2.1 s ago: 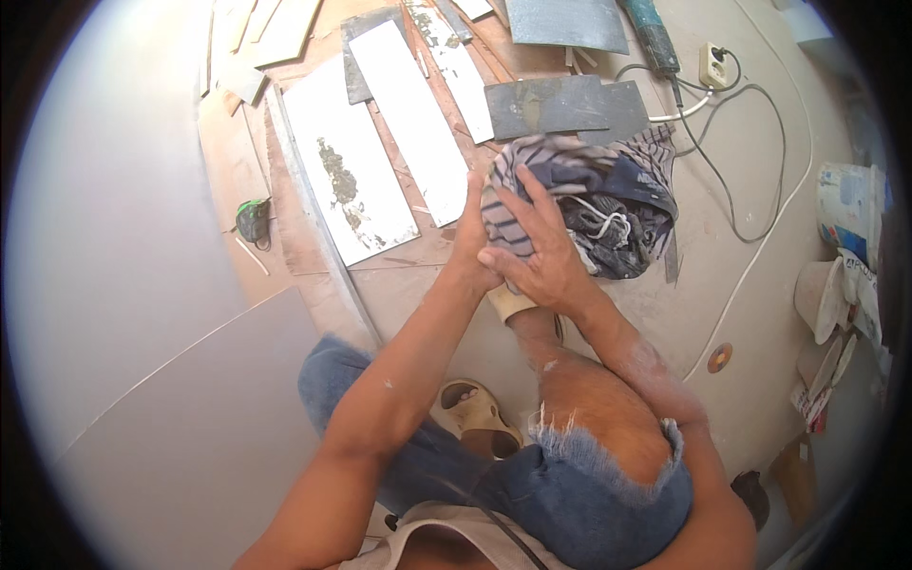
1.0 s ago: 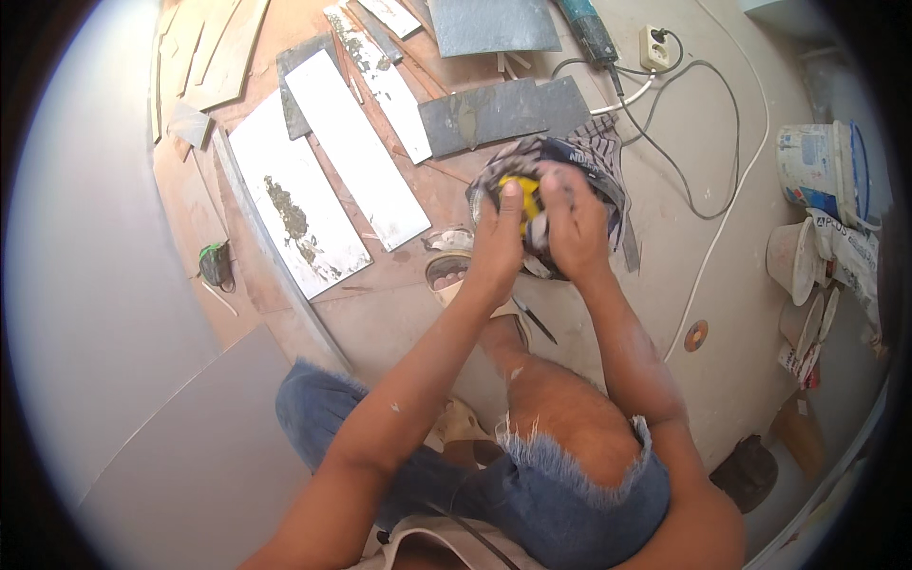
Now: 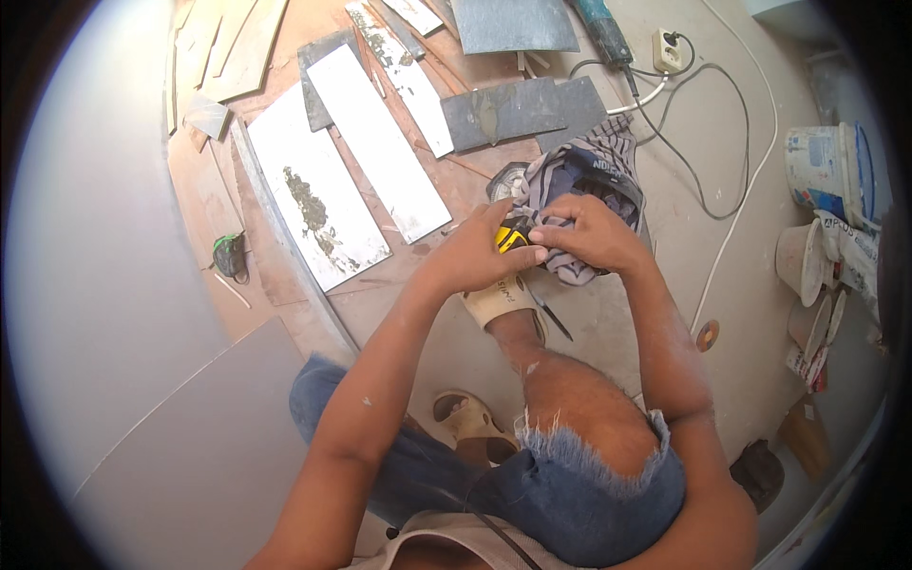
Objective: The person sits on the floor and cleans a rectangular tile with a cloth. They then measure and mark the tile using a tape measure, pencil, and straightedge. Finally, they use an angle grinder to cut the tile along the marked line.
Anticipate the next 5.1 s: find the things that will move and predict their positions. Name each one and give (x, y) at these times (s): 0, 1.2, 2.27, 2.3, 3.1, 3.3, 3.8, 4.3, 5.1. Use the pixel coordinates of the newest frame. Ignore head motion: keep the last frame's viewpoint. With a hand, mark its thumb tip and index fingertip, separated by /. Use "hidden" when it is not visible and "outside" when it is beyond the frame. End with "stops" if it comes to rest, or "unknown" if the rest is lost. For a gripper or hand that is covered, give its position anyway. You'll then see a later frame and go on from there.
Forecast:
striped cloth: (577, 185) (568, 190) (542, 187) (542, 187) (588, 200) (560, 217) (537, 214) (580, 192) (659, 170)
yellow and black tape measure: (512, 237) (469, 263) (482, 294) (480, 297) (424, 326) (500, 294) (491, 300) (371, 336) (354, 351)
left hand: (541, 251)/(503, 204) (494, 276)/(459, 258) (498, 249)/(488, 264) (504, 250)/(492, 262) (453, 280)/(450, 286) (507, 247)/(504, 255) (506, 257)/(500, 261) (400, 300)/(391, 315) (384, 355)/(384, 321)
right hand: (539, 231)/(541, 226) (540, 232)/(546, 226) (517, 252)/(505, 248) (515, 250)/(507, 248) (650, 182)/(626, 169) (579, 226)/(560, 209) (531, 231)/(524, 226) (600, 160)/(594, 155) (703, 167)/(687, 155)

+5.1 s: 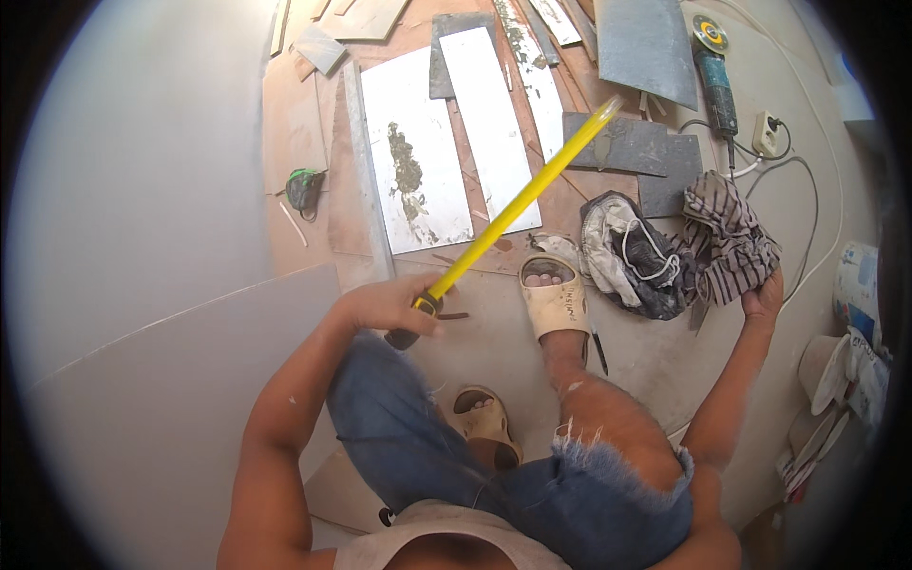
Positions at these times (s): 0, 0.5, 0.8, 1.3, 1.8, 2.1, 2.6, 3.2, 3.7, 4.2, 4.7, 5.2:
striped cloth: (730, 242) (702, 210) stops
yellow and black tape measure: (415, 319) (378, 295) (361, 283) (338, 267) stops
long metal straightedge: (366, 178) (366, 178) (366, 178) (362, 198) (436, 162) (458, 163) (451, 158) (462, 148) (468, 159) (468, 158) (462, 144) (459, 147)
black marker with white cap: (598, 349) (598, 349) (598, 349) (637, 323) (553, 268) (514, 272) (498, 265) (482, 262) stops
left hand: (440, 333)/(444, 300) (360, 261)/(334, 244) (379, 236)/(351, 229) (379, 213)/(369, 216) (439, 176)/(450, 158) (464, 177)/(457, 163) (466, 160)/(443, 159) (466, 157)/(453, 154) stops
right hand: (766, 251)/(755, 236) (614, 355)/(623, 352) (606, 348)/(616, 344) (629, 335)/(634, 330) (550, 282)/(551, 277) (514, 288)/(525, 274) (488, 281)/(501, 258) (503, 266)/(504, 267) stops

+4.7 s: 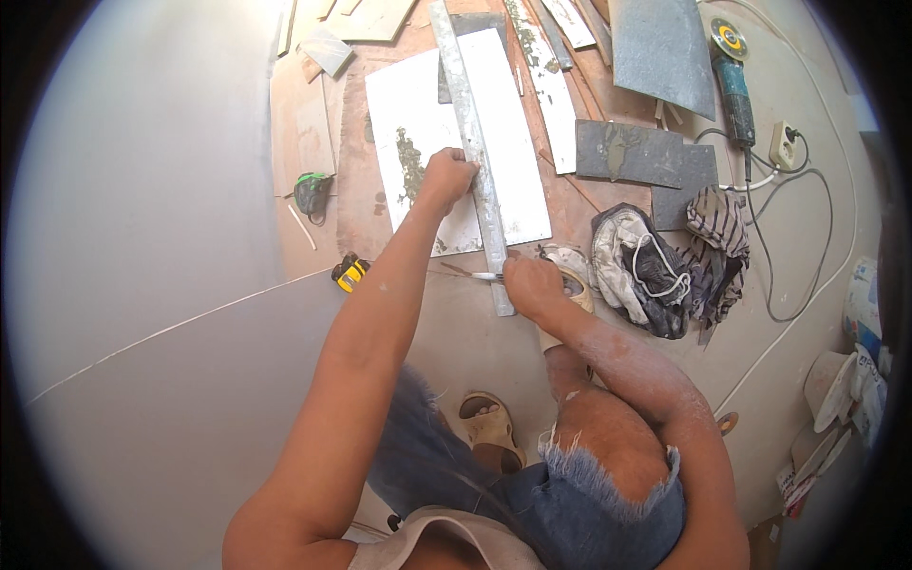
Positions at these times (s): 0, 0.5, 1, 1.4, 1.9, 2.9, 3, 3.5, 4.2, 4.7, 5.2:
long metal straightedge: (475, 154) (472, 157) (475, 155) (476, 156) (480, 167) (483, 155) (483, 155) (484, 156) (487, 158) (485, 160) (489, 166)
black marker with white cap: (493, 276) (495, 275) (495, 273) (497, 272) (495, 277) (499, 45) (494, 43) (483, 46) (486, 51) (481, 51) (497, 100)
right hand: (513, 276)/(514, 277) (515, 272)/(518, 276) (517, 274)/(518, 276) (516, 274)/(518, 277) (501, 285)/(520, 279) (488, 46)/(488, 39) (481, 46)/(481, 39) (469, 48)/(471, 39) (470, 52)/(474, 42) (467, 55)/(468, 42) (484, 106)/(485, 90)

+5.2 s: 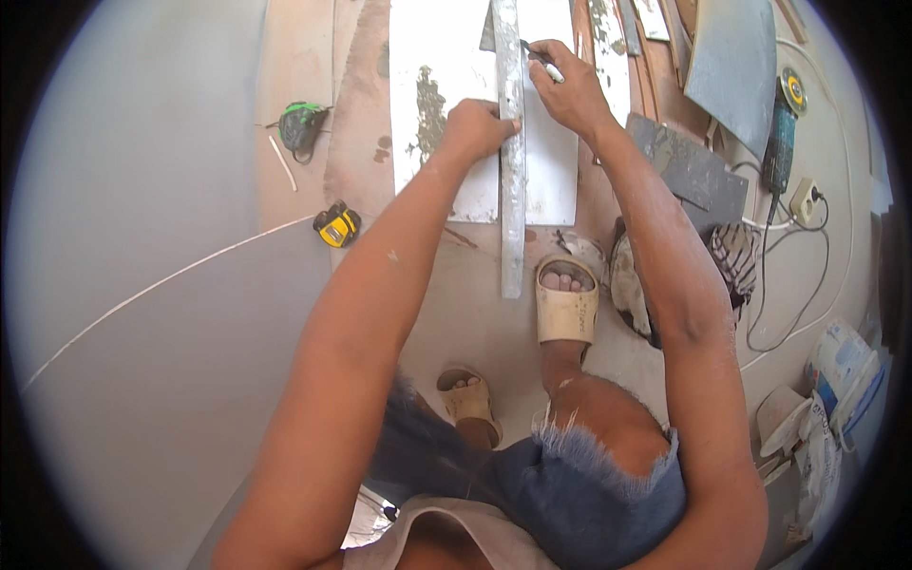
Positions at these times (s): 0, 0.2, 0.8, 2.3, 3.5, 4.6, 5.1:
black marker with white cap: (543, 61) (549, 134) (549, 263) (583, 271) (498, 262) (496, 262) (494, 281)
left hand: (513, 127)/(500, 123) (518, 127)/(504, 126) (515, 123)/(495, 120) (511, 130)/(495, 129) (517, 90)/(496, 93) (508, 86)/(494, 90) (508, 85)/(493, 87)
right hand: (532, 65)/(534, 47) (539, 134)/(541, 117) (541, 266)/(540, 246) (574, 266)/(579, 264) (498, 269)/(511, 209) (511, 258)/(510, 211) (505, 295)/(489, 262)

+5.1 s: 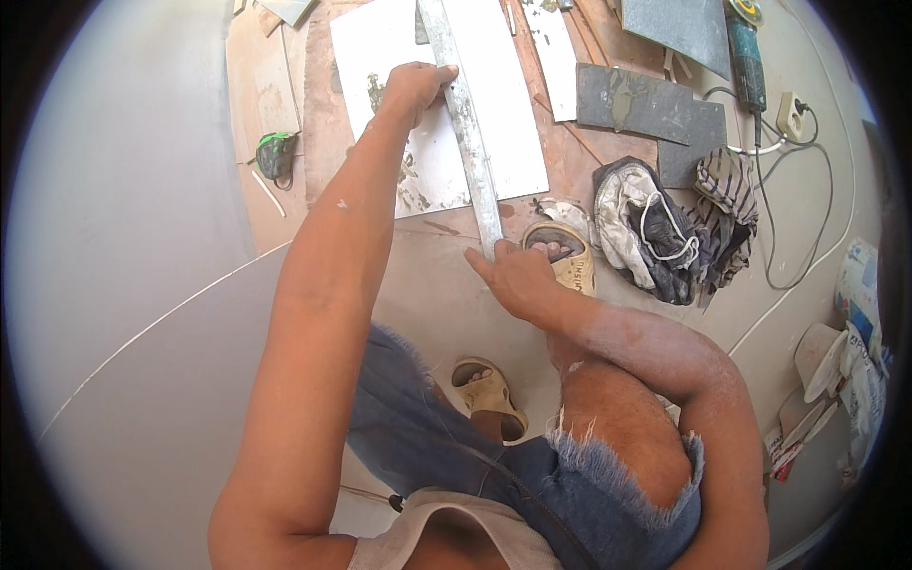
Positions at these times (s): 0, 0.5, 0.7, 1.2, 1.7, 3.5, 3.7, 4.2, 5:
long metal straightedge: (465, 117) (464, 119) (464, 117) (463, 117) (460, 107) (449, 121) (455, 119) (462, 130) (336, 183)
black marker with white cap: (484, 265) (486, 284) (485, 283) (484, 283) (488, 282) (491, 126) (503, 161) (526, 243) (603, 290)
left hand: (456, 71)/(445, 78) (458, 71)/(444, 77) (457, 71)/(443, 78) (457, 71)/(445, 76) (457, 72)/(445, 81) (461, 75)/(447, 88) (462, 69)/(447, 84) (459, 70)/(447, 82) (341, 176)/(323, 169)
right hand: (499, 276)/(477, 247) (502, 275)/(491, 257) (501, 274)/(496, 261) (499, 273)/(493, 259) (504, 273)/(492, 254) (497, 133)/(495, 120) (508, 172)/(505, 158) (528, 249)/(523, 236) (608, 300)/(612, 296)

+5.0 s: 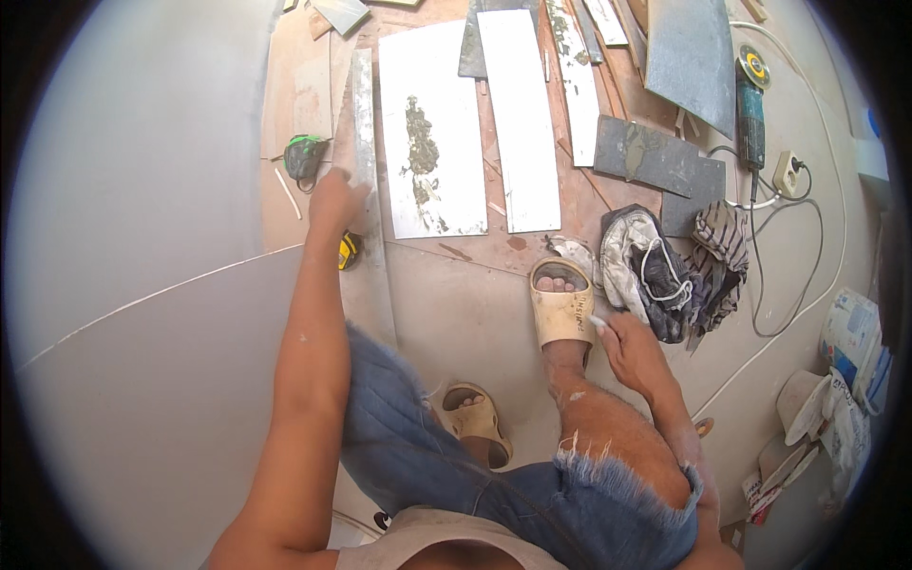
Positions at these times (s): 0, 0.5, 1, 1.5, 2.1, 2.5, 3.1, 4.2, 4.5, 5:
black marker with white cap: (601, 325) (546, 322) (606, 265) (605, 286) (603, 367) (603, 367) (603, 367) (603, 367) (603, 367) hidden
narrow white rectangular tile: (520, 120) (520, 120) (520, 120) (520, 120) (520, 120) (524, 101) (525, 50) (477, 258) (404, 213) (353, 240)
small dark gray tile: (476, 36) (476, 36) (476, 36) (476, 36) (476, 36) (476, 36) (476, 36) (476, 36) (476, 36) (510, 4)
left hand: (367, 189)/(349, 180) (532, 330)/(524, 319) (533, 298)/(531, 303) (557, 321)/(554, 312) (512, 208)/(506, 217) (441, 126)/(481, 173) (403, 28)/(479, 91) (436, 233)/(428, 247) (353, 234)/(362, 243) (318, 260)/(334, 264)
right hand: (606, 334)/(609, 332) (560, 335)/(564, 326) (632, 249)/(627, 248) (623, 263)/(620, 263) (576, 218)/(577, 220) (611, 136)/(574, 166) (646, 56)/(588, 78) (580, 185)/(565, 192) (530, 85)/(518, 92) (550, 32)/(550, 35)

